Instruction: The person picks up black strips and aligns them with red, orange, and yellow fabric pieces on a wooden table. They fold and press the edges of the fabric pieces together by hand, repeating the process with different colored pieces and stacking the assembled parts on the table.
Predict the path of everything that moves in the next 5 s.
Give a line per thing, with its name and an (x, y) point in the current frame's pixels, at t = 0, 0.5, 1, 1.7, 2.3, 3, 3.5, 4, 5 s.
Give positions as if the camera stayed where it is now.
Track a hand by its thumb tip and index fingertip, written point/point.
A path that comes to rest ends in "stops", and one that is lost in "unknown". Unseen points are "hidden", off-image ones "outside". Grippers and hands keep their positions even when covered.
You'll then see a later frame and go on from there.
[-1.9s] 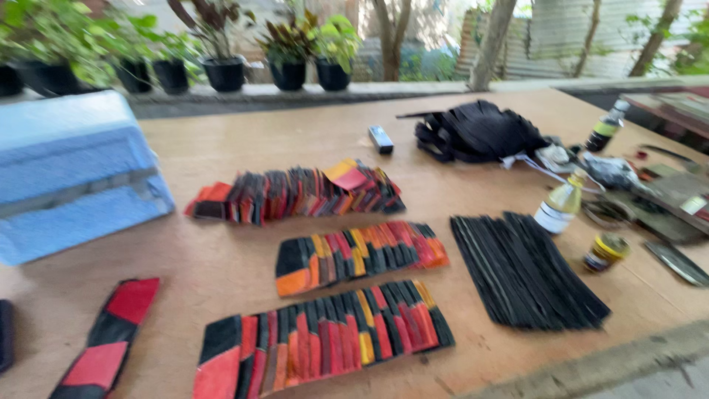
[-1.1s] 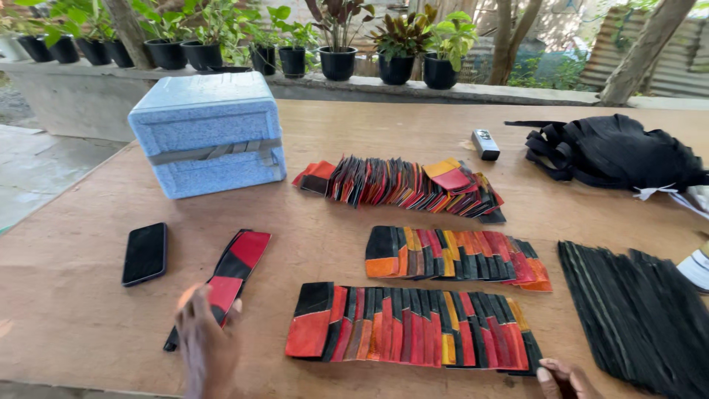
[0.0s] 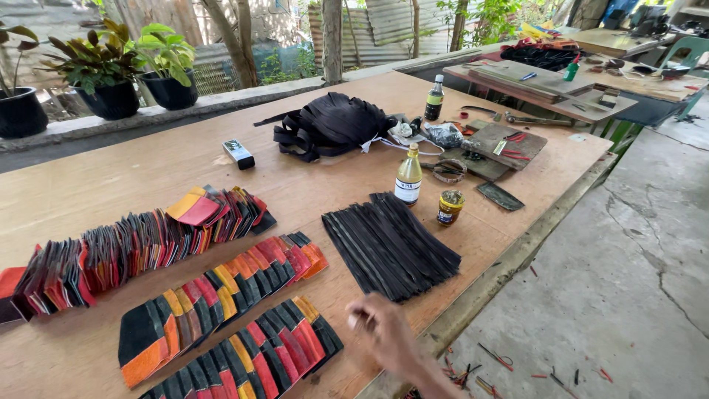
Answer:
stack of black zipper strips: (388, 246) (381, 255) (379, 277) (394, 272) stops
single black zipper strip: hidden hidden hidden (387, 231) (420, 199) (402, 250) (364, 330) (384, 325) (327, 331)
left hand: (145, 372)/(119, 357) (264, 357)/(254, 339) (386, 296)/(371, 269) (389, 232)/(372, 222) (382, 244)/(381, 238) (357, 233)/(381, 244) (368, 347)/(362, 341) outside/(363, 396) (309, 379)/(300, 337)
right hand: (353, 319)/(352, 311) (367, 278)/(370, 254) (373, 248)/(378, 242) (394, 232)/(392, 230) (423, 191)/(416, 187) (418, 246)/(413, 239) (368, 325)/(370, 312) (372, 289)/(361, 289) (312, 352)/(319, 344)

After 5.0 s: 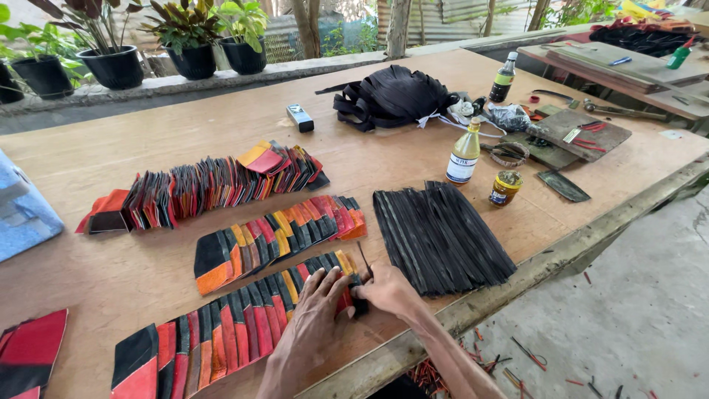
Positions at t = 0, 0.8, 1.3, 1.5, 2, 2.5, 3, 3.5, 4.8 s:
single black zipper strip: (370, 277) (433, 310) (443, 305) (445, 305) (404, 307) (399, 311) (397, 313) (397, 314) (379, 312)
yellow and black leather piece: hidden (362, 281) (355, 253) (360, 280) (370, 317) (365, 322) (363, 326) (361, 328) (338, 316)
left hand: (351, 310)/(347, 275) (372, 330)/(379, 304) (347, 239)/(339, 234) (349, 249)/(347, 227) (359, 280)/(362, 265) (349, 283)/(354, 275) (349, 286)/(353, 280) (347, 285)/(355, 280) (321, 276)/(324, 273)
right hand: (355, 291)/(362, 287) (404, 279)/(400, 288) (415, 266)/(407, 266) (414, 258)/(409, 257) (374, 278)/(367, 275) (371, 286)/(364, 283) (369, 289)/(368, 287) (368, 294)/(365, 289) (347, 290)/(343, 282)

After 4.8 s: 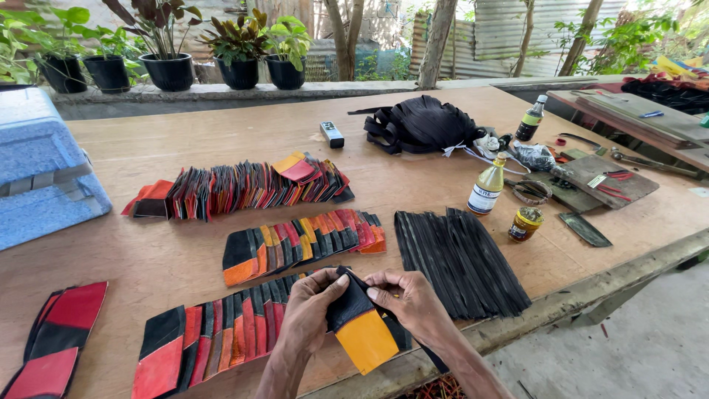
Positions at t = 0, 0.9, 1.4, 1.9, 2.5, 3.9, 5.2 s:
single black zipper strip: (397, 319) (387, 307) (383, 299) (378, 299) (371, 286) (370, 270) (350, 228)
yellow and black leather piece: (357, 318) (352, 301) (344, 302) (342, 295) (337, 282) (338, 267) (341, 251)
left hand: (345, 278)/(348, 276) (353, 280)/(354, 261) (346, 275)/(346, 255) (343, 269)/(340, 249) (350, 273)/(335, 237) (360, 266)/(330, 225) (336, 241)/(302, 208)
right hand: (368, 294)/(365, 287) (365, 285)/(362, 268) (364, 283)/(357, 270) (363, 282)/(358, 269) (366, 282)/(361, 269) (377, 282)/(371, 271) (377, 253)/(380, 256)

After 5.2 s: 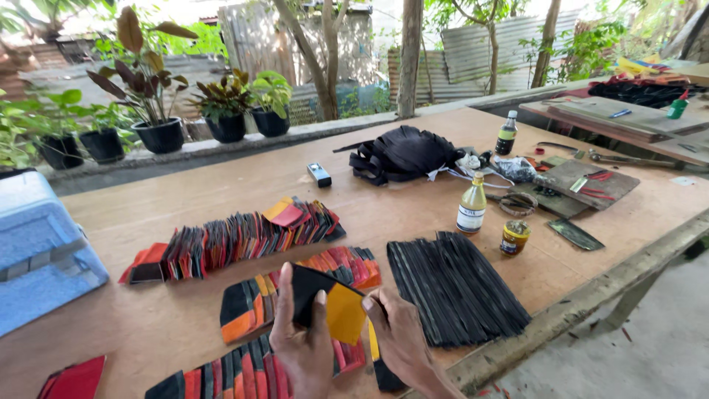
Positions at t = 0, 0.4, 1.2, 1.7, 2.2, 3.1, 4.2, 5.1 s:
single black zipper strip: (335, 279) (342, 282) (342, 302) (342, 314) (357, 320) (364, 351) (322, 396) (372, 335)
yellow and black leather piece: (329, 304) (338, 309) (335, 323) (333, 333) (344, 345) (360, 376) (345, 393) (332, 383)
yellow and black leather piece: (384, 364) (384, 364) (384, 364) (384, 364) (384, 364) (384, 364) (392, 355) (425, 374)
left hand: (322, 295)/(284, 268) (310, 293)/(295, 277) (340, 293)/(341, 284) (307, 311)/(304, 306) (307, 343)/(308, 322) (327, 382)/(331, 363) (322, 363)/(323, 348) (349, 352)/(351, 347)
right hand: (365, 299)/(369, 301) (358, 295)/(367, 302) (355, 294)/(356, 289) (360, 324)/(363, 316) (372, 323)/(386, 323) (391, 346)/(397, 342) (403, 385)/(394, 339) (395, 357)/(396, 348)

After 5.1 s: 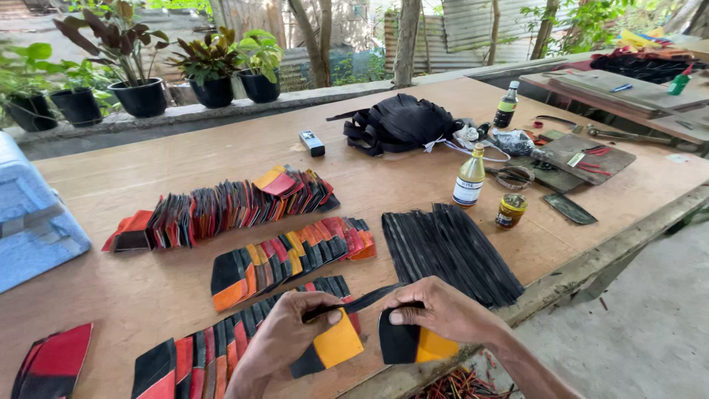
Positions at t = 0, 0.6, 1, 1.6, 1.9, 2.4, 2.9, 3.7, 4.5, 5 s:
single black zipper strip: (366, 299) (358, 308) (356, 314) (354, 318) (353, 319) (358, 313) (359, 327) (363, 328) (361, 317) (360, 282)
yellow and black leather piece: (325, 345) (324, 347) (334, 353) (336, 352) (335, 356) (340, 341) (339, 352) (332, 360) (335, 341) (328, 316)
yellow and black leather piece: (418, 338) (414, 338) (403, 340) (400, 342) (399, 344) (396, 353) (401, 374) (402, 360) (390, 359) (363, 335)
left hand: (342, 316)/(343, 311) (344, 318)/(343, 314) (354, 325)/(357, 319) (359, 331)/(364, 319) (361, 332)/(363, 322) (357, 333)/(357, 322) (356, 344)/(353, 334) (356, 340)/(353, 332) (353, 323)/(343, 305) (363, 336)/(343, 302)
right hand: (388, 322)/(389, 313) (380, 317)/(381, 309) (369, 321)/(370, 311) (368, 326)/(369, 313) (366, 325)/(369, 314) (375, 316)/(386, 324) (370, 330)/(366, 326) (368, 325)/(365, 321) (365, 327)/(372, 317) (363, 300)/(360, 293)

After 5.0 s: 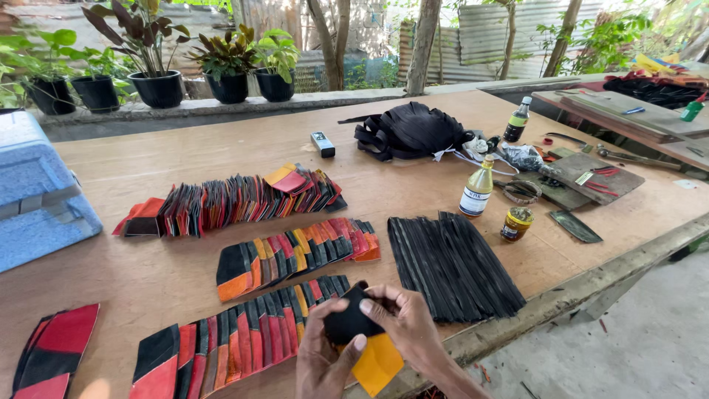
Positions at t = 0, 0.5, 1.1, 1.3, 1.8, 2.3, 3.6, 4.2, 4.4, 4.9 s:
single black zipper strip: (362, 286) (357, 293) (368, 310) (368, 307) (362, 297) (356, 290) (357, 291) (350, 273) (356, 276) (349, 277)
yellow and black leather piece: (330, 318) (325, 296) (316, 283) (316, 282) (312, 274) (303, 267) hidden (269, 265) (288, 277) (291, 271)
yellow and black leather piece: (363, 338) (345, 349) (344, 330) (343, 329) (345, 321) (339, 310) (337, 309) (340, 290) (345, 292) (342, 299)
left hand: (362, 340)/(345, 305) (341, 316)/(347, 296) (347, 307)/(344, 282) (345, 306)/(345, 280) (351, 304)/(340, 269) (356, 303)/(332, 260) (359, 307)/(336, 259) (354, 294)/(324, 251) (357, 294)/(332, 255) (337, 293)/(321, 258)
right hand: (364, 304)/(361, 297) (368, 308)/(356, 299) (362, 308)/(355, 293) (363, 303)/(355, 290) (367, 308)/(360, 293) (372, 314)/(365, 297) (378, 329)/(376, 325) (374, 310)/(371, 307) (370, 301)/(378, 316) (365, 301)/(378, 312)

